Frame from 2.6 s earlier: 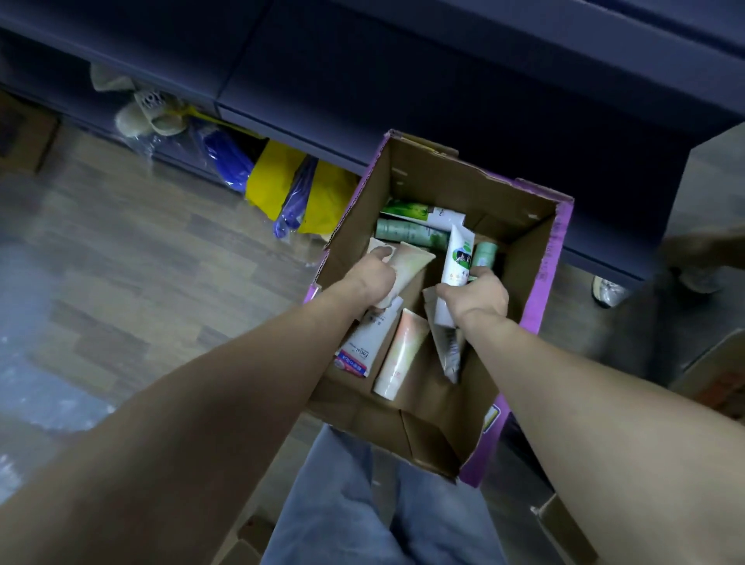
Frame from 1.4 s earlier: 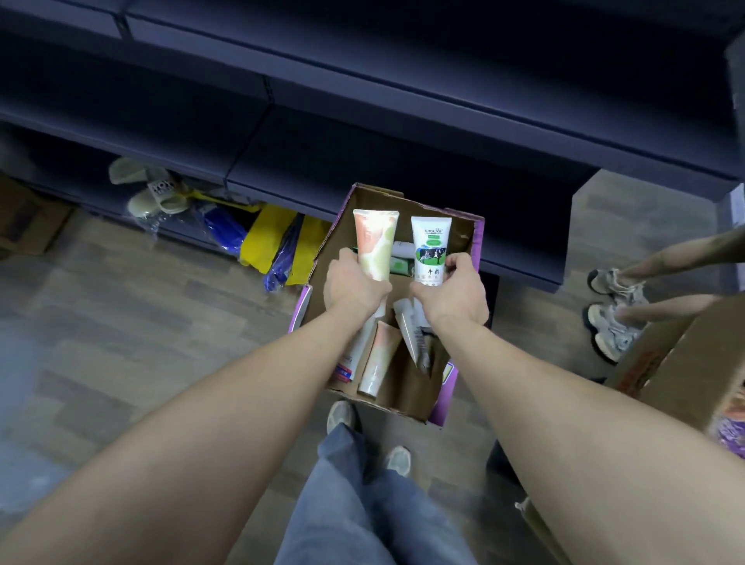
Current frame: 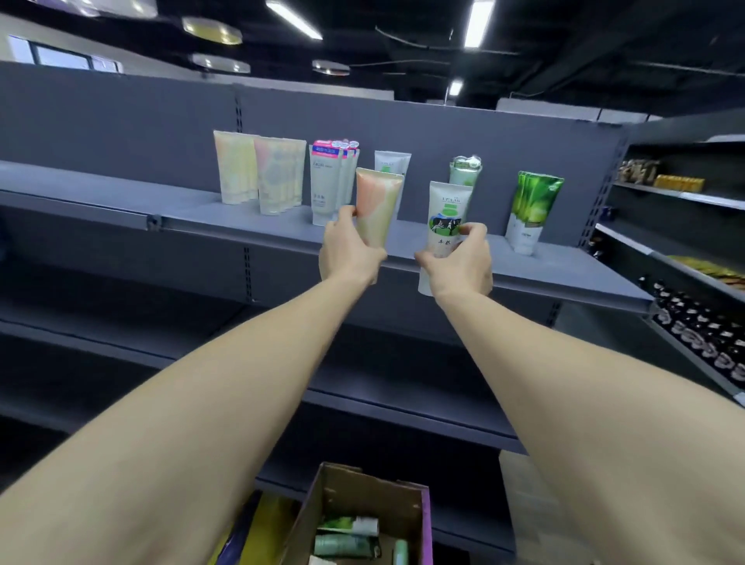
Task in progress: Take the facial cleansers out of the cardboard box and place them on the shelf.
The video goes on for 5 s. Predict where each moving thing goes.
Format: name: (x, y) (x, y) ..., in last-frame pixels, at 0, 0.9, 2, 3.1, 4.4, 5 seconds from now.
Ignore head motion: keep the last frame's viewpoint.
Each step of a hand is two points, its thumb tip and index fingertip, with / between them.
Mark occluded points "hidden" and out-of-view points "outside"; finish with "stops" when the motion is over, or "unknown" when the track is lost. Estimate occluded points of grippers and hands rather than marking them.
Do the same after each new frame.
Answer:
peach and yellow cleanser tube: (375, 217) (308, 170) (339, 168) (202, 152) (195, 157) (190, 164)
white tube with green cow label: (443, 231) (372, 187) (384, 189) stops
left hand: (378, 251)/(361, 216) (324, 201)/(313, 173) (351, 197)/(339, 173) (224, 180)/(215, 157) (221, 188)/(200, 171) (246, 249)/(244, 246)
right hand: (420, 248)/(459, 231) (354, 202)/(385, 192) (368, 202)/(396, 198) (268, 179)/(276, 183) (278, 190)/(284, 191) (295, 250)/(311, 251)

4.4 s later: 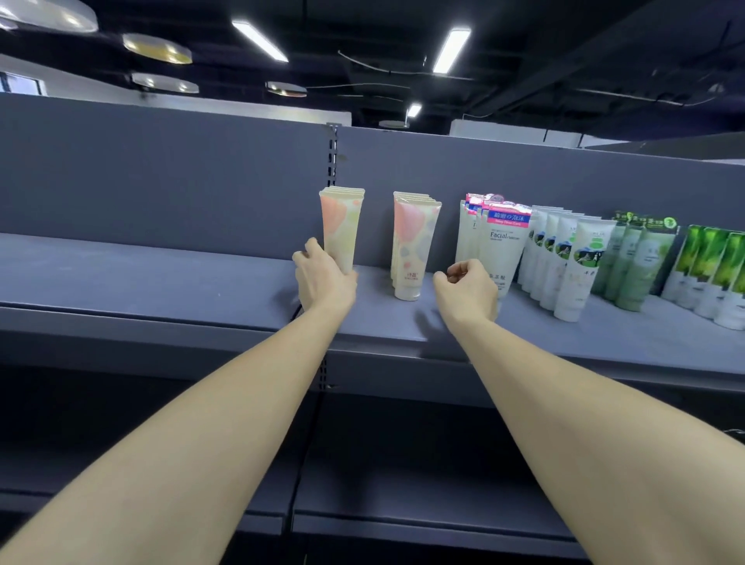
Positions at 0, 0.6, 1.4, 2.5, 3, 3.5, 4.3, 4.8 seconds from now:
left hand: (351, 270)/(315, 247) (485, 389)/(472, 381) outside outside outside outside outside outside
right hand: (446, 273)/(451, 272) (559, 383)/(564, 376) outside outside outside outside outside outside

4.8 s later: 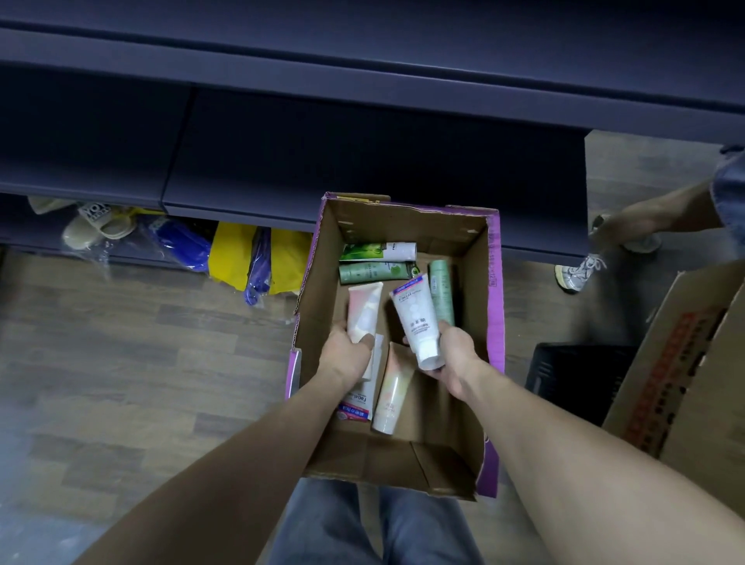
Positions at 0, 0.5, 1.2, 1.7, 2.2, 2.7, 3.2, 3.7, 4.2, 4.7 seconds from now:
pink patterned cleanser tube: (362, 319) (363, 317) (363, 284) (322, 153) hidden hidden hidden hidden hidden hidden
white Facial tube with pink and blue label: (418, 319) (425, 318) (439, 293) (482, 171) hidden hidden hidden hidden hidden hidden
left hand: (368, 334)/(350, 323) (379, 338)/(350, 324) (387, 315)/(345, 293) (363, 203)/(302, 158) unknown
right hand: (436, 327)/(417, 331) (409, 330)/(428, 330) (419, 318)/(459, 291) (438, 225)/(509, 175) unknown

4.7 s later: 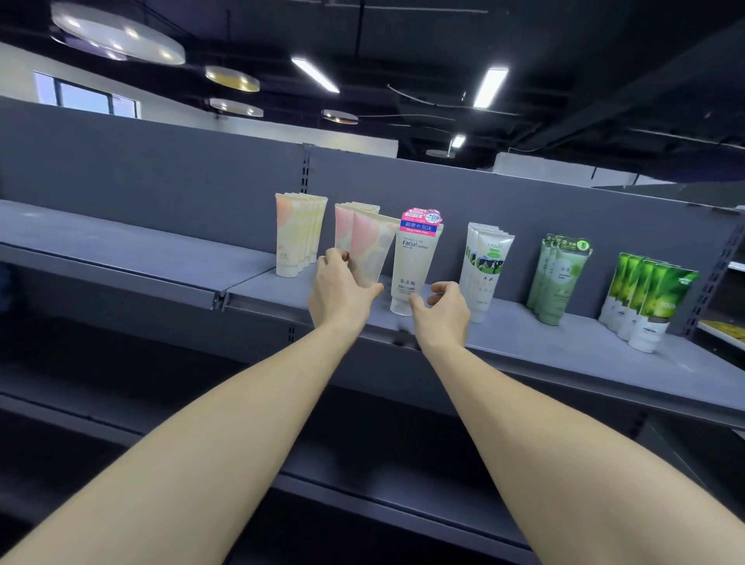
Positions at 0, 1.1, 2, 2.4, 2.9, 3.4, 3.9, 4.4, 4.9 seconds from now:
pink patterned cleanser tube: (369, 254) (344, 241) (345, 253) stops
left hand: (381, 281)/(348, 258) (355, 264)/(328, 247) (365, 316)/(359, 321) (435, 463)/(425, 464) outside outside outside outside outside
right hand: (416, 292)/(433, 286) (444, 269)/(439, 282) (446, 321)/(456, 327) (468, 446)/(481, 434) outside outside outside outside outside

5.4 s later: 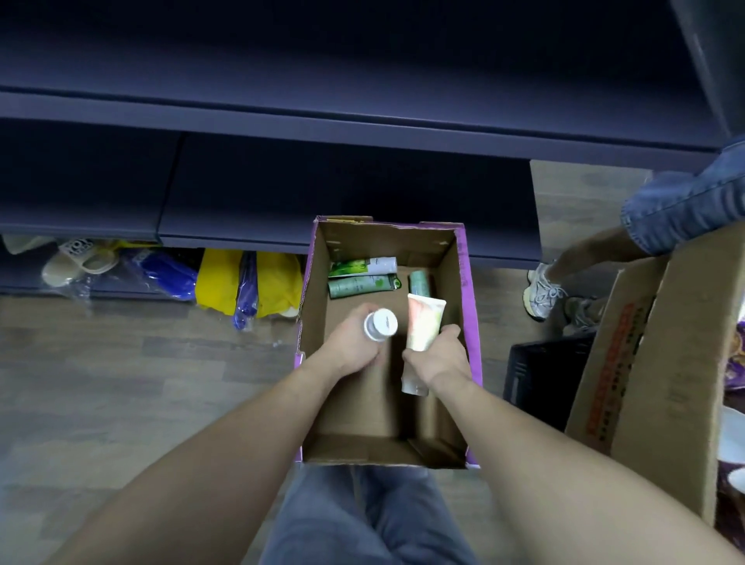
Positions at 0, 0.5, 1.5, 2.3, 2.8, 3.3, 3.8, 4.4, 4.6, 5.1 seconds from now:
white Facial tube with pink and blue label: (377, 327) (361, 322) (373, 295) (370, 63) hidden hidden hidden hidden hidden hidden
peach and yellow cleanser tube: (420, 339) (419, 347) (428, 303) (491, 107) hidden hidden hidden hidden hidden hidden
left hand: (375, 343)/(385, 313) (364, 361)/(393, 325) (380, 336)/(348, 303) (401, 168)/(326, 103) unknown
right hand: (406, 353)/(439, 340) (406, 361)/(437, 345) (413, 316)/(443, 300) (450, 136)/(515, 90) unknown

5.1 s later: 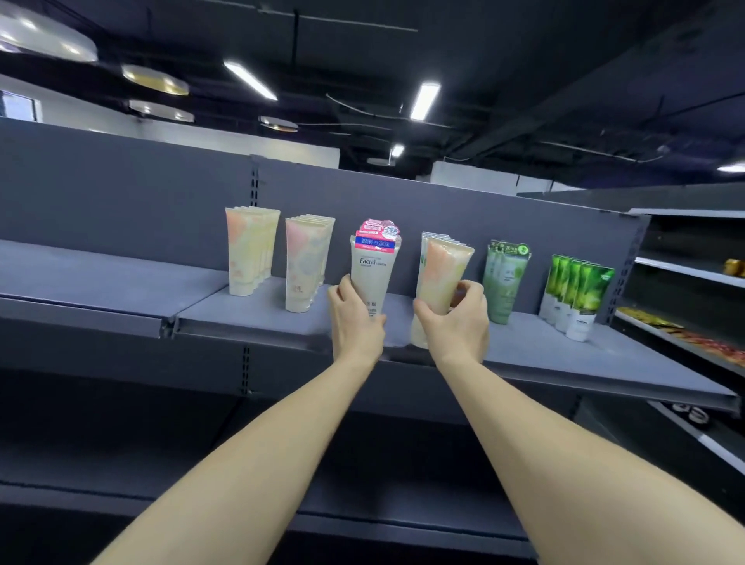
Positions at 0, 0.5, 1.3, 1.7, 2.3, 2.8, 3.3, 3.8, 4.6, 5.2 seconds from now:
peach and yellow cleanser tube: (438, 290) (437, 293) (363, 298) (281, 273) (233, 260) (240, 256) (238, 263) (238, 263) (238, 263) hidden
left hand: (384, 314)/(352, 278) (386, 313)/(353, 274) (272, 328)/(254, 303) (182, 305)/(176, 283) (173, 275)/(173, 261) (185, 271)/(191, 255) (187, 271)/(196, 262) (247, 330)/(252, 330) outside outside
right hand: (421, 297)/(454, 286) (419, 301)/(453, 288) (346, 310)/(384, 292) (253, 284)/(293, 265) (204, 265)/(238, 253) (214, 262)/(244, 254) (224, 260)/(262, 254) (312, 331)/(333, 331) outside outside

